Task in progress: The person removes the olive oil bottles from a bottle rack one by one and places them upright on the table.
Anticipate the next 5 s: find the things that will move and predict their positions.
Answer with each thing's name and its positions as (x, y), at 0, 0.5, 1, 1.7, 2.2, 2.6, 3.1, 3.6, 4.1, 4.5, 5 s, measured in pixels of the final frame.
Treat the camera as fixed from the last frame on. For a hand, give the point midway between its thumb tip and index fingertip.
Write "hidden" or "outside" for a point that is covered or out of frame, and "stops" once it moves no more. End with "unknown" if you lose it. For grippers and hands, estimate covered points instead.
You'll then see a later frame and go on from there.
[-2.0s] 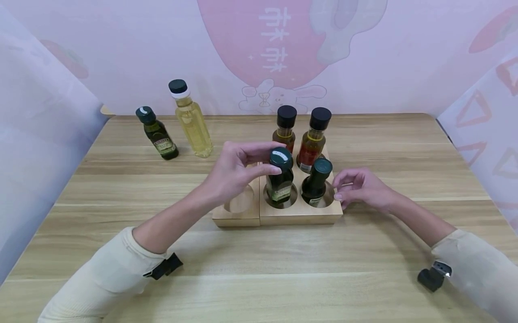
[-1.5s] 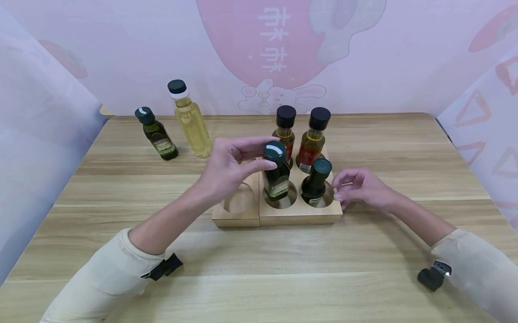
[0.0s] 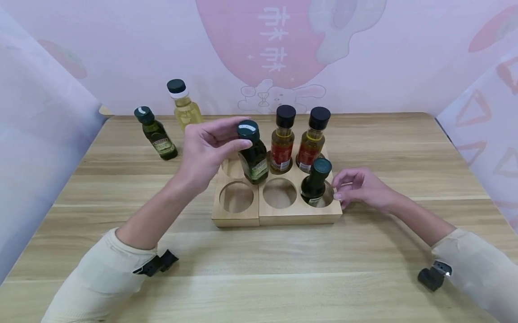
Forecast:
small green olive oil bottle with white-marked cap: (253, 155) (248, 145) (243, 138) (242, 129) (240, 122) (240, 118) (237, 115) (238, 113) (241, 120) (241, 125) (242, 126)
left hand: (242, 132) (233, 121) (228, 113) (227, 104) (226, 97) (227, 93) (225, 92) (226, 90) (232, 99) (233, 106) (232, 108)

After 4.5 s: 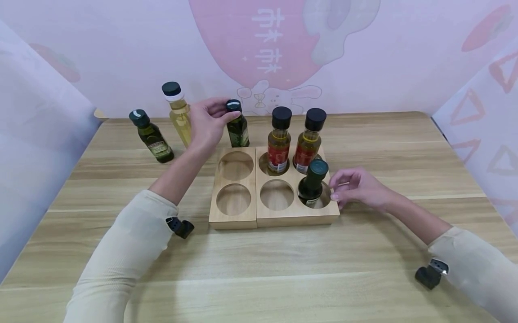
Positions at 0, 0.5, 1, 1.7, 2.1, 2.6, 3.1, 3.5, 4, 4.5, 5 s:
small green olive oil bottle with white-marked cap: (237, 127) (238, 128) (238, 128) (232, 109) stops
left hand: (229, 108) (228, 110) (228, 111) (221, 103) (223, 104) (235, 117) (257, 125) (267, 124) (274, 122) stops

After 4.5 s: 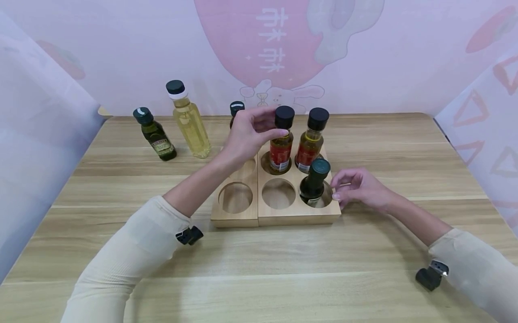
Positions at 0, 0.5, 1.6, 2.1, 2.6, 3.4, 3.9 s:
red-label olive oil bottle with black cap: (281, 142) (281, 141) (283, 140) (282, 134) (279, 125) (277, 107) (278, 110)
left hand: (276, 122) (277, 122) (279, 116) (277, 109) (274, 95) (271, 79) (274, 85)

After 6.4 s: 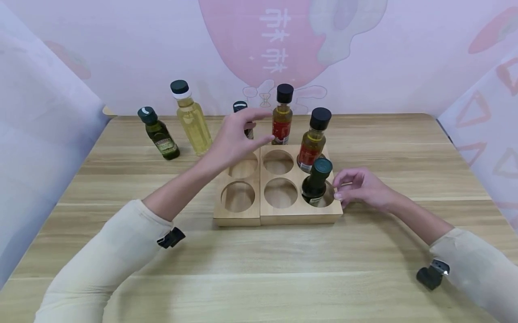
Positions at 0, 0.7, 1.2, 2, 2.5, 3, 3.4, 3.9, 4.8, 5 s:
left hand: (263, 126) (238, 154) (228, 160) stops
right hand: (325, 193) (324, 193) (324, 193) (324, 193) (324, 193) (325, 193) (328, 189) (332, 174) (319, 169) (314, 170)

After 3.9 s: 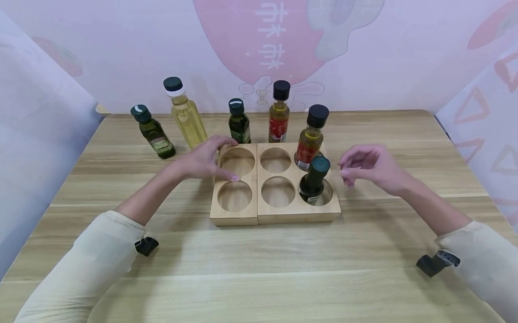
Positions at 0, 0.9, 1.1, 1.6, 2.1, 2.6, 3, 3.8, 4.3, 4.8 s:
dark round bottle with plain green cap: (313, 180) (313, 180) (313, 180) (313, 180) (313, 180) (314, 181) (317, 178) (335, 162) (351, 149) (358, 137)
right hand: (330, 172) (316, 167) (312, 169) (306, 169) (306, 168) (306, 169) (313, 163) (336, 138) (357, 120) (362, 111)

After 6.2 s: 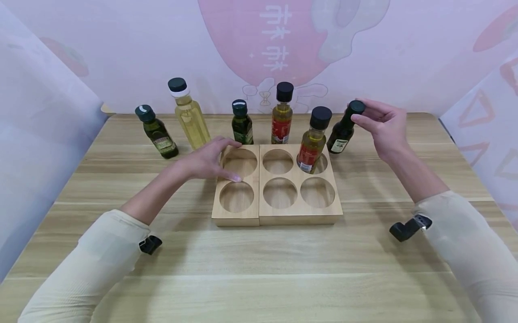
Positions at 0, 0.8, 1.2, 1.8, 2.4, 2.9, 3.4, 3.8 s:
right hand: (343, 109) (330, 110) (328, 110) (329, 111) (336, 108) (345, 97) (335, 102) (328, 113)

